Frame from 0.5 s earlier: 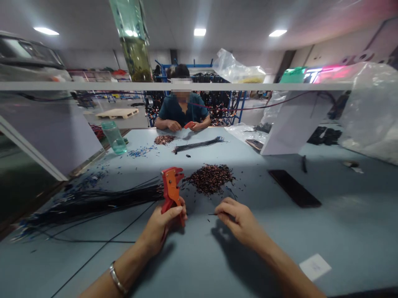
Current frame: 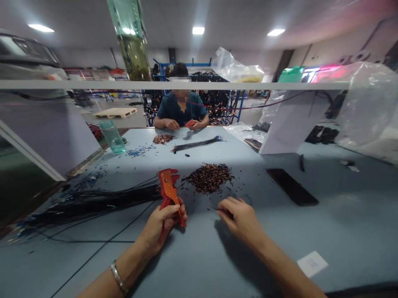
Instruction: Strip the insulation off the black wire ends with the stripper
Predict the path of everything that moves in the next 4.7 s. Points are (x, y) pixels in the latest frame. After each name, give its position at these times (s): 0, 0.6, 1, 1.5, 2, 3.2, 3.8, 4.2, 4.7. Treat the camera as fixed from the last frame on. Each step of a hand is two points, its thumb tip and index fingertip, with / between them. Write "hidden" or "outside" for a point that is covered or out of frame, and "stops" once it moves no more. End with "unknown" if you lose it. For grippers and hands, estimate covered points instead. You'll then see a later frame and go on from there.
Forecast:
orange and red wire stripper: (169, 197) (179, 203) (194, 217) (196, 220) stops
short black wire piece: (218, 210) (216, 204) stops
left hand: (180, 205)/(181, 202) (186, 219)/(192, 213) (195, 243)/(204, 236) (196, 249)/(205, 242) (196, 250)/(205, 243) (200, 239)/(199, 245) (201, 238)/(198, 246) (202, 238)/(197, 248) (203, 237)/(192, 249)
right hand: (220, 211)/(219, 214) (222, 205)/(222, 212) stops

